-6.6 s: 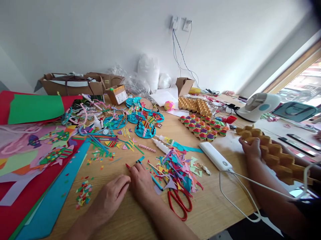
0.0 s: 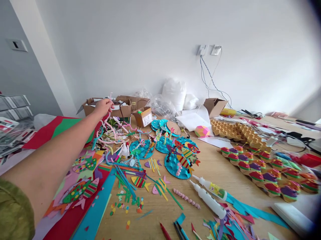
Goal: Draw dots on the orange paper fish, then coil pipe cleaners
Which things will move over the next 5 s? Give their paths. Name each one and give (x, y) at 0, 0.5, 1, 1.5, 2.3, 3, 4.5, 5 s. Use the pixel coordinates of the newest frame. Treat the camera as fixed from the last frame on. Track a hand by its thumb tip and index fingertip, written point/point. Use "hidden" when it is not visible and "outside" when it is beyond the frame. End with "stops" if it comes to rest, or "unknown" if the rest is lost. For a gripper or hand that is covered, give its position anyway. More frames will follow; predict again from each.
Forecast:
light pink pipe cleaner: (107, 118) (104, 93) (143, 142) (143, 205) (134, 221) (125, 222) (121, 215) (114, 214)
left hand: (115, 103)/(114, 102) (102, 81)/(106, 86) (116, 117)/(122, 122) (135, 190)/(134, 189) (119, 187)/(118, 188) (106, 177)/(106, 180) (98, 164)/(99, 173) (89, 179)/(89, 188)

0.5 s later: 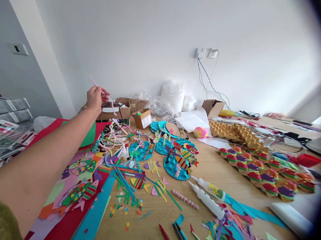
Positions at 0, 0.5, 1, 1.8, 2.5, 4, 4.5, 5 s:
light pink pipe cleaner: (104, 95) (142, 143) (142, 204) (133, 220) (124, 221) (120, 214) (114, 214) (115, 235)
left hand: (102, 84)/(107, 88) (116, 119)/(121, 124) (134, 189)/(133, 189) (118, 187)/(118, 188) (106, 177)/(106, 181) (98, 165)/(99, 174) (89, 179)/(90, 187) unknown

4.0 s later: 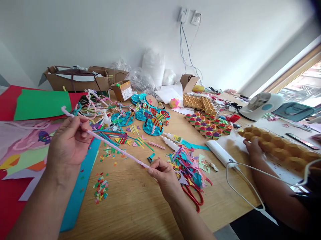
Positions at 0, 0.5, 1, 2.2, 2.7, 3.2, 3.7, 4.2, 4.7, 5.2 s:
light pink pipe cleaner: (108, 143) (103, 141) (106, 154) (140, 164) (153, 178) (149, 181) (149, 173) (148, 160) (144, 163) (149, 166)
right hand: (147, 171)/(152, 174) (146, 168)/(148, 174) (146, 194)/(148, 205) (144, 169)/(141, 167) unknown

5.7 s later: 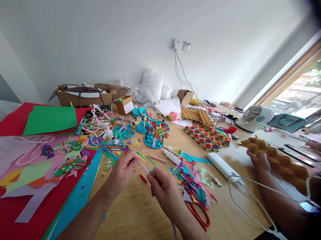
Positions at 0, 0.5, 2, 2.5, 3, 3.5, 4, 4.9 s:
light pink pipe cleaner: (149, 176) (148, 176) (147, 174) (146, 177) (142, 172) (137, 169) (140, 181) (140, 170)
left hand: (139, 157)/(136, 167) (143, 161)/(139, 171) (133, 152)/(131, 160) (126, 149)/(123, 156) (119, 144)/(116, 152) (115, 142)/(111, 148) (134, 151)/(136, 153) (139, 157)/(139, 163)
right hand: (148, 176)/(151, 188) (147, 177)/(148, 186) (146, 173)/(148, 180) (149, 181)/(153, 190) (152, 183)/(155, 192) (155, 189)/(157, 199) (142, 186)/(142, 196) (145, 180)/(146, 189)

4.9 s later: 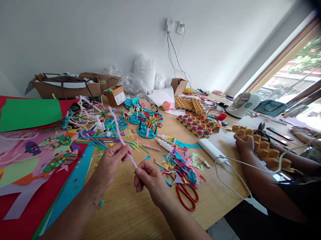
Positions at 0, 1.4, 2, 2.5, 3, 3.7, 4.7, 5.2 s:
light pink pipe cleaner: (131, 159) (134, 169) (138, 163) (139, 162) (142, 157) (142, 149) stops
left hand: (130, 146)/(130, 152) (139, 154)/(140, 162) (139, 160)/(135, 171) (134, 162)/(131, 173) (137, 163)/(135, 170) (128, 154)/(126, 163) (124, 149)/(121, 148) (126, 150)/(124, 154)
right hand: (136, 168)/(138, 176) (152, 142)/(154, 143) (145, 147)/(143, 146) (145, 148)/(142, 150) (157, 142)/(155, 146) (162, 140)/(160, 141) (161, 142)/(161, 147) (161, 144)/(161, 147)

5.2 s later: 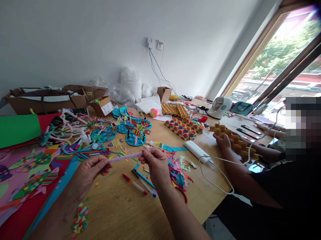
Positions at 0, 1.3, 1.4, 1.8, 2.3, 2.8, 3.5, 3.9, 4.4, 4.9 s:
light pink pipe cleaner: (126, 157) (126, 171) (125, 174) (120, 175) (116, 176) (118, 174) (99, 185) (100, 188) (102, 187) (104, 186)
red-handled scissors: (181, 193) (181, 193) (181, 193) (181, 193) (181, 193) (181, 193) (181, 193) (171, 199) (170, 192) (166, 182)
left hand: (110, 161)/(109, 165) (123, 159)/(122, 160) (123, 161)/(122, 161) (120, 163)/(118, 162) (117, 169)/(116, 164) (118, 171)/(118, 164) (112, 165)/(109, 161) (116, 167)/(113, 162) (117, 167)/(114, 164) (118, 164)/(116, 165)
right hand: (143, 150)/(144, 154) (127, 171)/(128, 181) (125, 172)/(126, 183) (120, 174)/(119, 186) (118, 176)/(115, 188) (119, 177)/(116, 188) (173, 195)/(172, 197) (181, 205)/(176, 201) (177, 202)/(179, 195) (175, 186)/(181, 194)

